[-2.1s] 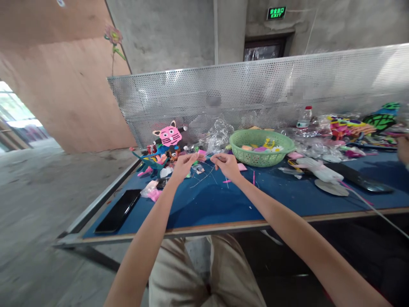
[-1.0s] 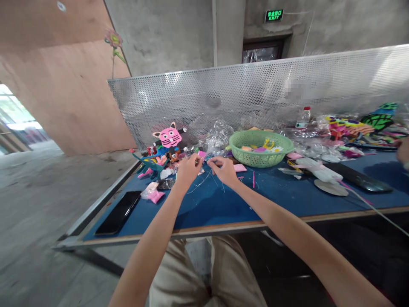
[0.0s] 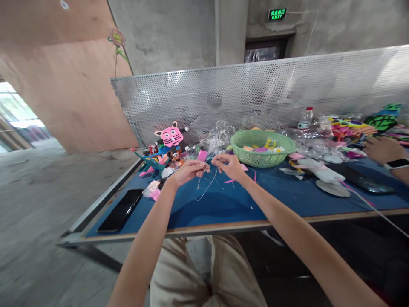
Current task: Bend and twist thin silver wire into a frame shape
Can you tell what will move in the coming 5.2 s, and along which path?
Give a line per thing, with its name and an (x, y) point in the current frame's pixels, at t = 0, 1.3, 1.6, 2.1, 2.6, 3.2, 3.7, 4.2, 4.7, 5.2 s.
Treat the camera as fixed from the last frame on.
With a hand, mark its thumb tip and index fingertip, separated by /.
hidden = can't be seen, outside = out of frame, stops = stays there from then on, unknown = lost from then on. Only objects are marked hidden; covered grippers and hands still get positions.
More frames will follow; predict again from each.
thin silver wire: (211, 176) (209, 174) (208, 177) (206, 179) (207, 174) (211, 172) (211, 168) stops
left hand: (205, 165)/(208, 168) (206, 160)/(205, 161) (203, 162)/(206, 168) (201, 171)/(205, 176) (200, 164)/(203, 167) (209, 163)/(209, 162) (207, 156)/(207, 155) (206, 159)/(206, 157) (199, 161)/(201, 161) (206, 165)/(208, 165)

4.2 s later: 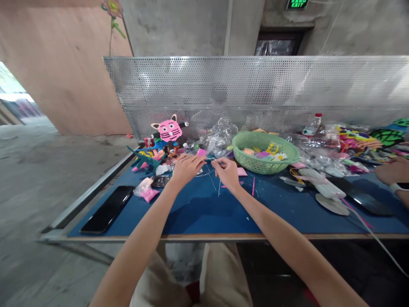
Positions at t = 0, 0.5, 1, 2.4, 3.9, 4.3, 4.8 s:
thin silver wire: (210, 172) (206, 172) (207, 174) (205, 173) (203, 181) stops
left hand: (205, 163)/(206, 159) (197, 163)/(200, 163) (205, 169)/(207, 169) (201, 164)/(200, 166) (206, 167)/(203, 175) (206, 170)/(207, 172) (204, 170)/(206, 171)
right hand: (213, 161)/(214, 166) (205, 166)/(205, 170) (210, 165)/(210, 169) stops

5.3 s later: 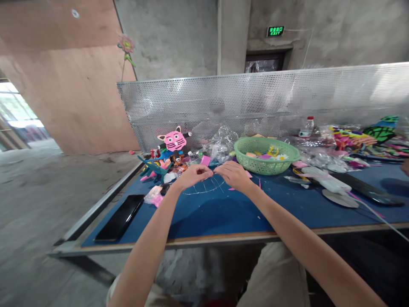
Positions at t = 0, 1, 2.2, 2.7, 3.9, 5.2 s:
right hand: (219, 171)/(213, 174) (219, 171)/(215, 166) (222, 168)/(215, 168) (223, 167)/(214, 168) (218, 172)/(212, 167) (218, 170)/(215, 172)

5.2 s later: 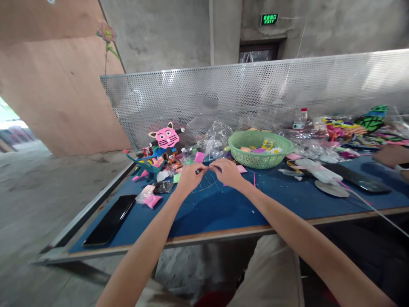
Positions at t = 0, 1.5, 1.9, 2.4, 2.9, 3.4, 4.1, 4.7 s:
right hand: (211, 167)/(208, 169) (211, 167)/(208, 169) (211, 165)/(209, 166) (211, 166)/(208, 166) (211, 168)/(209, 168) (211, 169)/(208, 171) (207, 168)/(209, 171) (223, 154)/(221, 141)

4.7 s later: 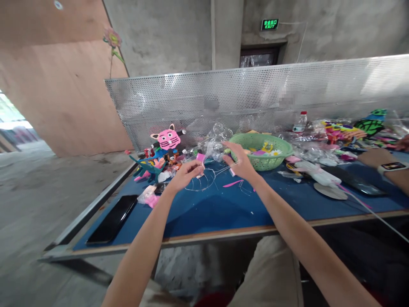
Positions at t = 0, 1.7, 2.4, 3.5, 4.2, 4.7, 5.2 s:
thin silver wire: (206, 177) (198, 174) (198, 167) (199, 172) (203, 171) (203, 170) (203, 177)
left hand: (204, 167)/(204, 171) (198, 165)/(199, 169) (199, 160)/(202, 163) (202, 166)/(203, 170) (200, 169)/(199, 169) (200, 165)/(202, 167) (205, 166)/(206, 169)
right hand: (224, 156)/(221, 143) (209, 175)/(203, 174) (210, 164)/(211, 167) (212, 173)/(212, 176) (208, 171)/(207, 173) (208, 169)/(207, 171) (205, 170)/(204, 171)

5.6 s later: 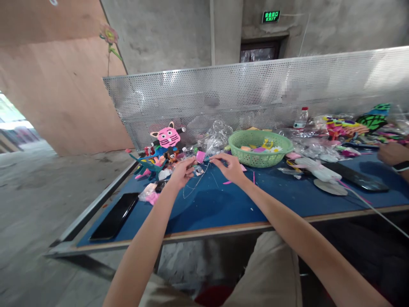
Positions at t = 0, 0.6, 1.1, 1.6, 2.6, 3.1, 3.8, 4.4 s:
left hand: (197, 157)/(196, 162) (199, 157)/(199, 162) (199, 157)/(201, 162) (203, 170)/(196, 179) (208, 165)/(207, 163) (209, 167)/(208, 167) (207, 165)/(207, 163) (205, 164)/(205, 163)
right hand: (213, 160)/(209, 159) (208, 169)/(206, 163) (208, 169)/(207, 161) (222, 154)/(216, 146) (211, 164)/(208, 164) (208, 168)/(209, 167) (211, 163)/(209, 164) (210, 164)/(207, 166)

